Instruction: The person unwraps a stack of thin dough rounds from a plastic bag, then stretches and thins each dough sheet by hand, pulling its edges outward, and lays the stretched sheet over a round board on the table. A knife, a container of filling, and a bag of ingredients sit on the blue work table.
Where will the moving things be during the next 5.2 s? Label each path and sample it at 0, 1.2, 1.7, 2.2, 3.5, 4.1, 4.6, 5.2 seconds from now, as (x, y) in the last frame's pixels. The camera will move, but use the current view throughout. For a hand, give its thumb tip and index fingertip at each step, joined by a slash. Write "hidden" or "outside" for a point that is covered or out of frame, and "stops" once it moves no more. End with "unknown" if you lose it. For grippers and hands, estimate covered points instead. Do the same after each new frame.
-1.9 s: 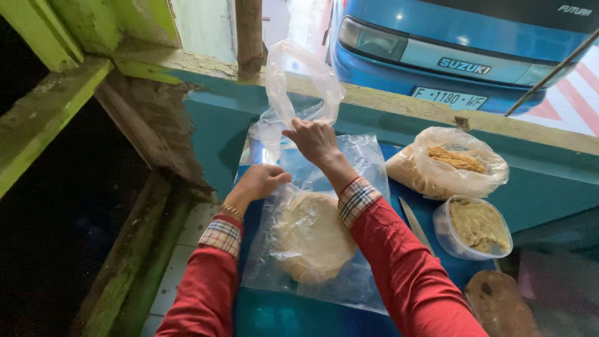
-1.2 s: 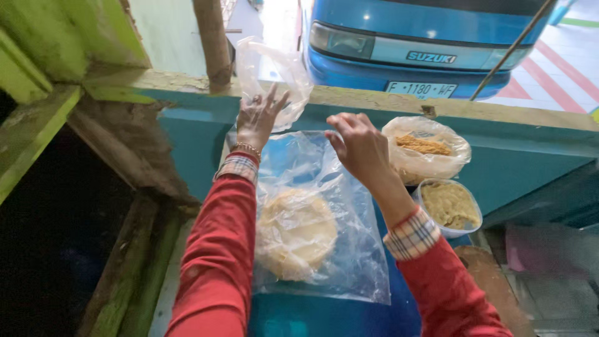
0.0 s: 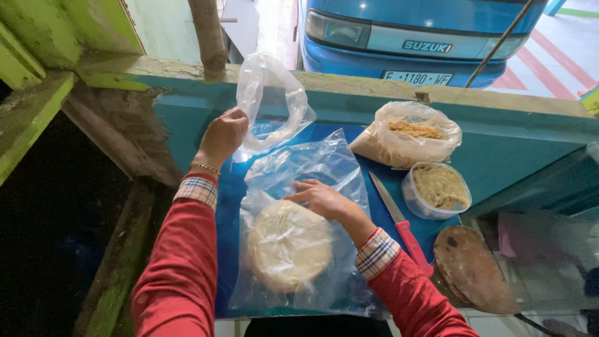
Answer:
small clear plastic bag with rolled rim: (270, 105) (255, 131) (246, 119) (248, 126) stops
large clear plastic bag: (301, 223) (303, 234) (303, 234) (303, 234) (315, 238) (318, 236) (317, 236) (316, 231)
left hand: (251, 117)/(249, 122) (234, 132)/(227, 126) (246, 134)/(247, 138) (276, 319)/(264, 273) (264, 287)/(246, 262) (302, 285)/(300, 256) (295, 272)/(297, 260) (315, 275)/(309, 253)
right hand: (295, 219)/(282, 202) (279, 154)/(278, 156) (285, 134)/(276, 135) (344, 328)/(334, 315) (305, 268)/(288, 244) (302, 244)/(303, 236) (305, 268)/(299, 236) (308, 242)/(296, 229)

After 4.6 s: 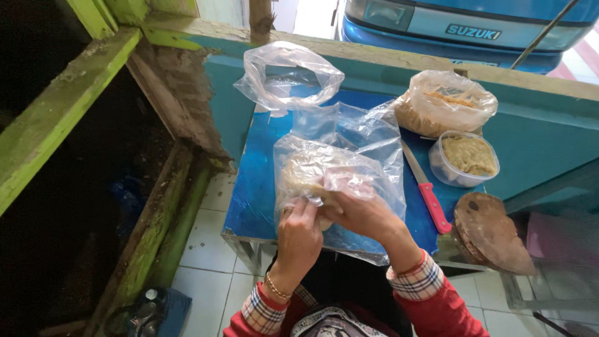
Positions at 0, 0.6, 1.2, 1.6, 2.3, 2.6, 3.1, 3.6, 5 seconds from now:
large clear plastic bag: (340, 178) (339, 173) (338, 167) (337, 166) (341, 167) (332, 172) (332, 172) (321, 179) (287, 173)
thick stack of dough rounds: (312, 187) (311, 185) (309, 189) (310, 193) (309, 189) (311, 194) (311, 194) (311, 199) (284, 194)
thin stack of pale dough rounds: hidden hidden hidden hidden (337, 269) (510, 273) (407, 197) stops
left hand: (314, 212)/(317, 203) (333, 218)/(329, 196) (344, 209)/(329, 185) (349, 207)/(327, 175) (335, 225)/(333, 196) (281, 278)/(257, 235) (253, 252)/(264, 218) (313, 120)/(292, 138) (261, 115)/(261, 104)
right hand: (323, 211)/(321, 181) (329, 189)/(320, 174) (321, 158)/(306, 144) (325, 170)/(313, 156) (381, 266)/(361, 245) (542, 267)/(536, 240) (399, 214)/(397, 193) (341, 121)/(364, 104) (285, 96)/(286, 118)

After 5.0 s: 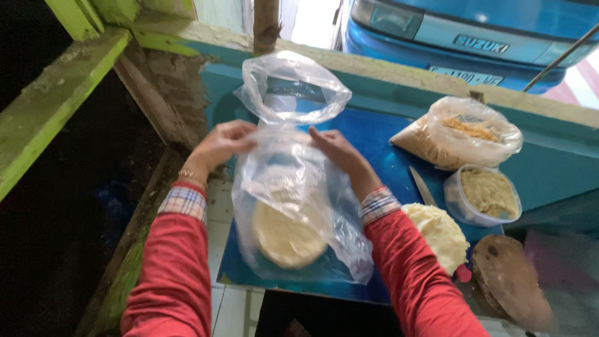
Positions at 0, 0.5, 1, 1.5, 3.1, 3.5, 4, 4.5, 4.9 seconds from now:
large clear plastic bag: (295, 204) (304, 204) (300, 198) (293, 202) hidden (280, 216) (302, 233) stops
thick stack of dough rounds: (291, 227) (288, 214) (288, 205) (277, 227) outside (301, 201) (314, 213) (311, 203) (311, 207)
left hand: (270, 143)/(269, 127) (254, 265)/(232, 247) (263, 256)/(261, 251) (270, 248)/(279, 254) unknown
right hand: (296, 120)/(295, 142) (302, 301)/(291, 287) (314, 200)/(308, 190) (307, 230)/(295, 211) outside/(452, 279) (335, 196)/(331, 180) (367, 215)/(367, 207) (367, 268)/(364, 261) (345, 248)/(338, 233)

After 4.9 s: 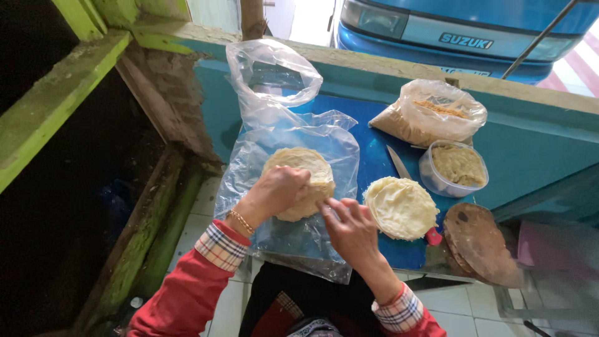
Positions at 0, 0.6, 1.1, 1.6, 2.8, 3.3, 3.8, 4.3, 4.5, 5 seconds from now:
thick stack of dough rounds: (298, 183) (296, 182) (297, 182) (299, 182) (273, 160) stops
left hand: (309, 188)/(301, 183) (302, 177)/(299, 172) (305, 193)/(294, 167) (306, 209)/(286, 165) (275, 245)/(274, 238) (335, 238)/(333, 230) (338, 238)/(337, 229) (261, 197)/(259, 187) (244, 161)/(232, 153) (259, 159)/(247, 142)
right hand: (329, 217)/(321, 202) (322, 184)/(313, 167) (331, 182)/(334, 166) (316, 160)/(321, 164) (310, 148)/(312, 140) (400, 221)/(406, 205) (385, 224)/(389, 207) (339, 210)/(342, 191) (299, 145)/(300, 148) (290, 145)/(292, 135)

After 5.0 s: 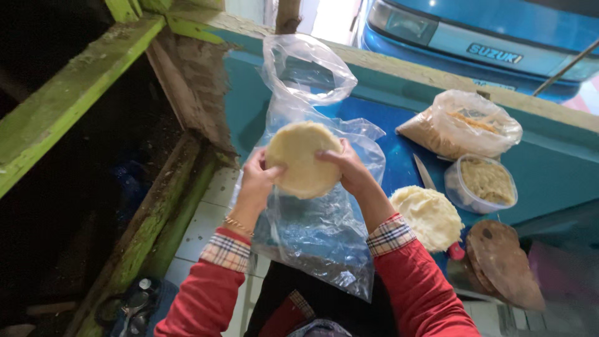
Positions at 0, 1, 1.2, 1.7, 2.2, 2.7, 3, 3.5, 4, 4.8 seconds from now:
large clear plastic bag: (318, 206) (319, 216) (299, 213) (302, 205) (302, 205) (302, 205) (293, 203) (307, 170) (291, 167) (274, 168)
thick stack of dough rounds: (303, 160) (329, 228) (320, 157) (317, 148) (317, 148) (317, 148) (317, 148) (315, 154) (307, 158) (310, 157)
left hand: (288, 158)/(276, 139) (318, 243)/(336, 233) (314, 276)/(330, 273) (282, 310)/(299, 270) (231, 266)/(244, 248) (206, 220)/(197, 196) (229, 207)/(222, 200) (224, 157)/(228, 150) (212, 99)/(223, 100) (410, 211)/(393, 184)
right hand: (321, 146)/(321, 135) (358, 225)/(344, 212) (316, 204)/(309, 179) (296, 198)/(302, 170) (354, 325)/(357, 274) (342, 232)/(349, 218) (318, 228)/(342, 226) (347, 201)/(352, 197) (298, 225)/(288, 218) (493, 227)/(497, 229)

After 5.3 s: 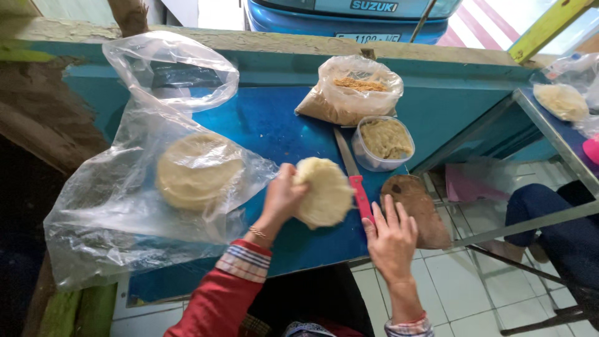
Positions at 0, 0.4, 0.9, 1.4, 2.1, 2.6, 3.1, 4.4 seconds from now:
thin stack of pale dough rounds: (321, 192) (300, 186) (304, 202) stops
single thin dough sheet: hidden hidden hidden (314, 196) (339, 190) (404, 224) (400, 225) (397, 214)
left hand: (308, 185)/(295, 177) (288, 175)/(270, 160) (279, 227)/(274, 210) (296, 190)/(304, 178) (334, 172)/(333, 168) (388, 197)/(387, 194) (395, 199)/(398, 189) (375, 209)/(368, 202)
right hand: (364, 222)/(376, 205) (381, 215)/(395, 197) (298, 226)/(303, 216) (329, 184)/(327, 183) (360, 172)/(365, 167) (426, 203)/(432, 197) (413, 204)/(413, 193) (421, 187)/(421, 180)

